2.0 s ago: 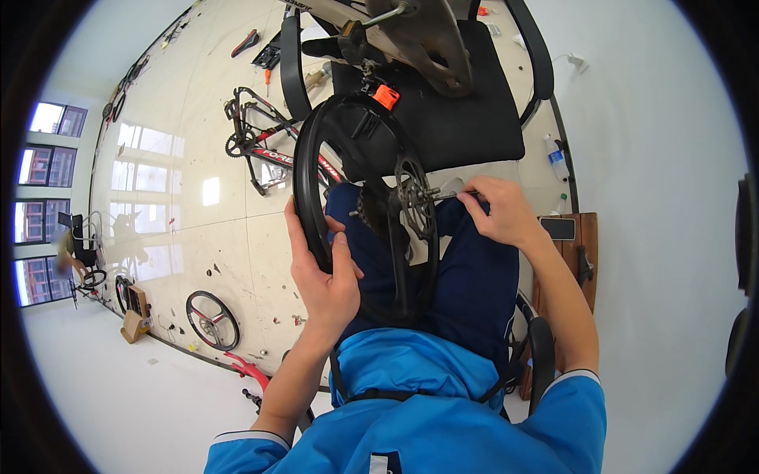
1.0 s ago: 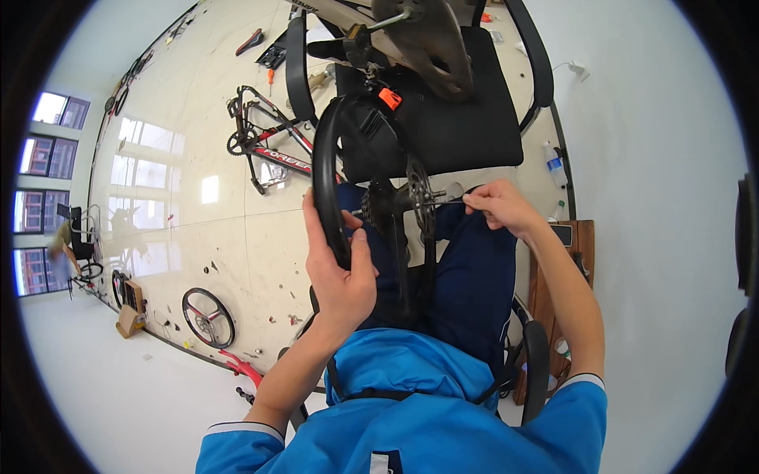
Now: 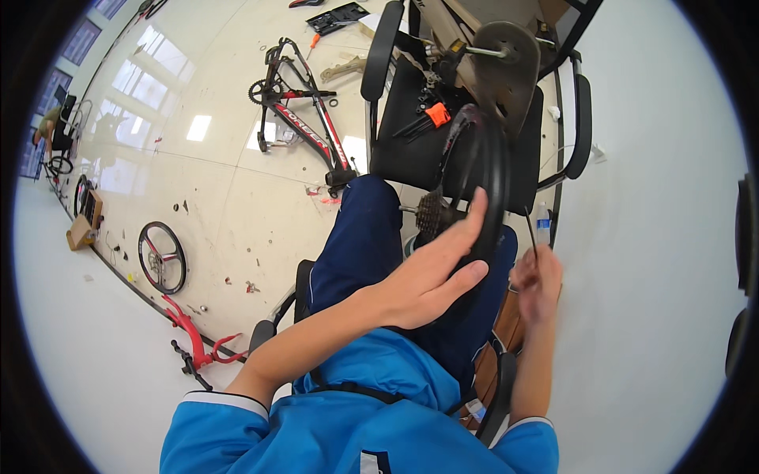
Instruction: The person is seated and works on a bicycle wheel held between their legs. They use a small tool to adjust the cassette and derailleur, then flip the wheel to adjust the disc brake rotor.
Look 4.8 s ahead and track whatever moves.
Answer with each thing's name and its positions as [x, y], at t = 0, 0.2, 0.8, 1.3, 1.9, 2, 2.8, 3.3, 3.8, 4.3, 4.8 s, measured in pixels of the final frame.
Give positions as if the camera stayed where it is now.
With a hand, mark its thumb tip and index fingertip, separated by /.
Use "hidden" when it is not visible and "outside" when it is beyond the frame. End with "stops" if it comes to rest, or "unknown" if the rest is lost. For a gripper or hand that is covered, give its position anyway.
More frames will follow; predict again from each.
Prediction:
black bicycle wheel with cassette: [468, 207] [472, 217] [469, 217] [467, 217] [466, 216] [467, 216] [469, 219] [477, 221] stops
hex key: [531, 235] [512, 270] [497, 268] [495, 265] [494, 263] [493, 263] [491, 270] [512, 264] [498, 260] [503, 261] [508, 262]
left hand: [479, 269]/[471, 196] [445, 245]/[460, 223] [408, 211]/[406, 205] [411, 217]/[413, 205] [437, 232]/[432, 220] [438, 225]/[432, 213] [423, 188]/[437, 192] [407, 234]/[433, 244] [426, 178]/[440, 185] [401, 208]/[433, 236] [417, 198]/[425, 211]
right hand: [534, 249]/[529, 259] [473, 297]/[503, 299] [463, 293]/[497, 300] [460, 294]/[496, 300] [459, 293]/[494, 299] [458, 294]/[493, 299] [458, 296]/[493, 299] [473, 292]/[507, 297] [465, 290]/[499, 294] unknown

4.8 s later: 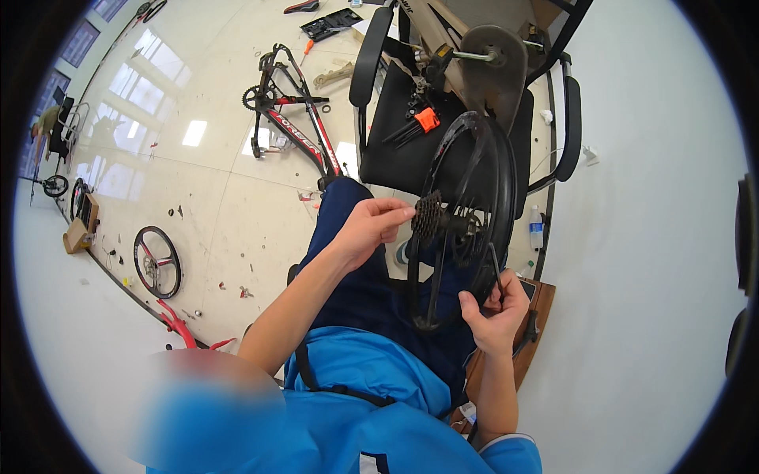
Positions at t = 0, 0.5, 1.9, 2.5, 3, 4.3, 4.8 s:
left hand: [405, 202]/[414, 216] [413, 227]/[406, 222] [407, 231]/[417, 200] [414, 220]/[416, 192] [412, 204]/[403, 197] [428, 231]/[438, 215] [432, 207]/[436, 191]

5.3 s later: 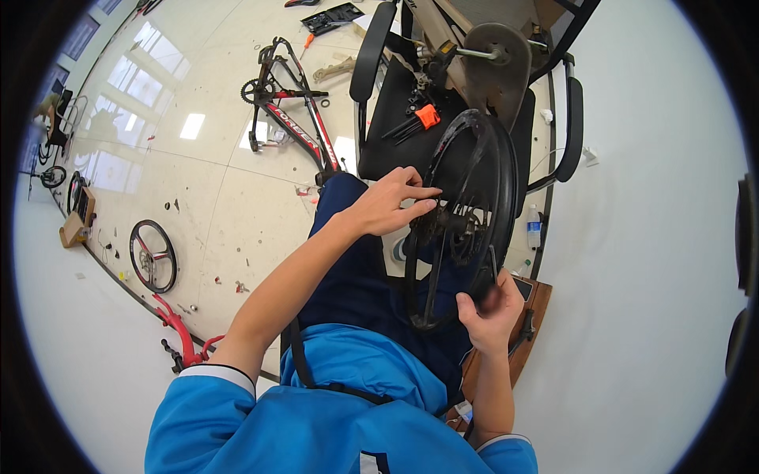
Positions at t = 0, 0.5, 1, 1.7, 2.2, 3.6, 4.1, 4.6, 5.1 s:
hex key: [493, 264] [489, 265] [492, 268] [494, 270] [487, 273] [484, 280] [483, 281] stops
left hand: [431, 207]/[438, 193] [430, 184]/[430, 186] [430, 185]/[430, 189] [426, 172]/[416, 194] [429, 185]/[432, 188] [438, 195]/[424, 193] [436, 187]/[419, 200] stops
right hand: [454, 295]/[487, 299] [452, 296]/[485, 299] [453, 296]/[485, 300] [455, 295]/[484, 297] [450, 295]/[481, 296] [450, 297]/[470, 289] [451, 298]/[469, 286] stops

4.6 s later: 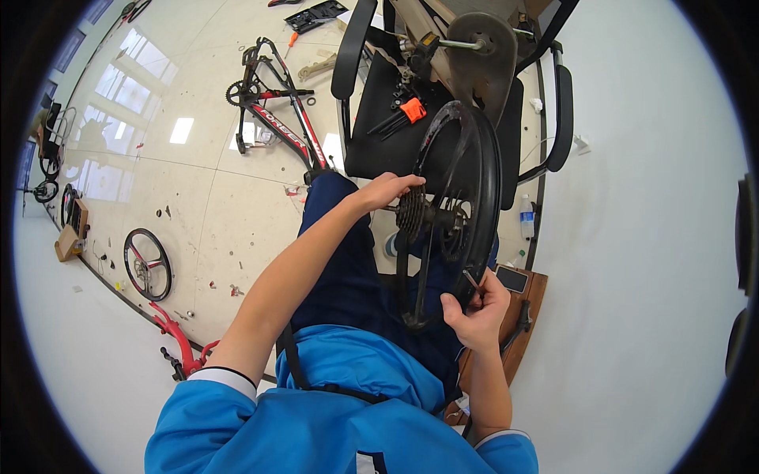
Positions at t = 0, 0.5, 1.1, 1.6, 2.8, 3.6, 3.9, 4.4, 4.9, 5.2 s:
left hand: [422, 180]/[404, 199] [423, 179]/[403, 196] [416, 174]/[405, 184] [425, 224]/[425, 195] [425, 185]/[413, 186] [427, 216]/[423, 189] [425, 216]/[423, 186] [427, 210]/[422, 186] [426, 195]/[420, 184] [421, 182]/[412, 177]

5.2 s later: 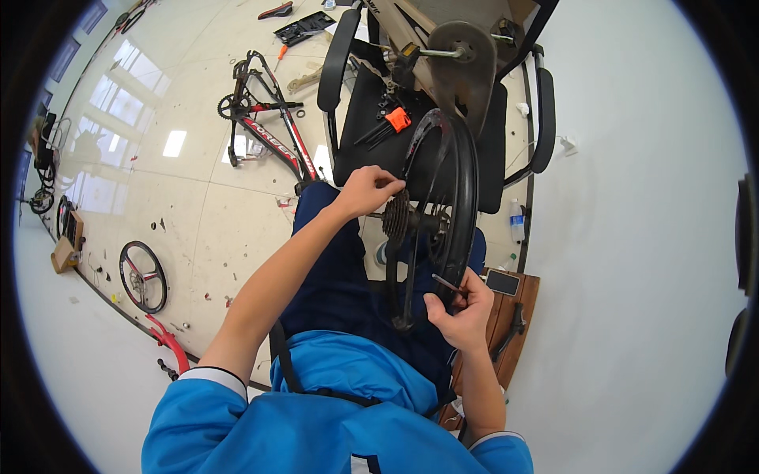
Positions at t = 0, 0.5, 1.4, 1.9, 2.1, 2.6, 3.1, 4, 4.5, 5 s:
left hand: [407, 189]/[398, 186] [411, 232]/[407, 194] [410, 195]/[403, 196] [407, 169]/[404, 188] [409, 176]/[402, 187] [409, 179]/[401, 189] [407, 187]/[396, 189] [407, 192]/[395, 191] [413, 173]/[401, 194] [412, 233]/[409, 191]

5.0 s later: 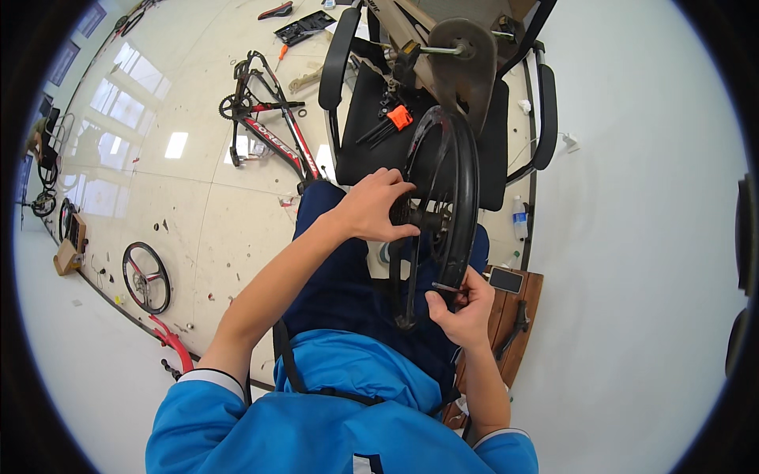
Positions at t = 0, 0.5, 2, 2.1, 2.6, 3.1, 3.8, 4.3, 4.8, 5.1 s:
hex key: [447, 288] [444, 291] [444, 314] [433, 319] [431, 325] [431, 326] [439, 334] [427, 339] [431, 340] [433, 338]
left hand: [414, 231]/[410, 189] [402, 160]/[391, 153] [393, 208]/[386, 177] [357, 140]/[344, 139] [392, 225]/[398, 183] [402, 249]/[416, 203] [398, 201]/[404, 168] [392, 177]/[387, 173] [399, 236]/[399, 201] [408, 240]/[412, 197]

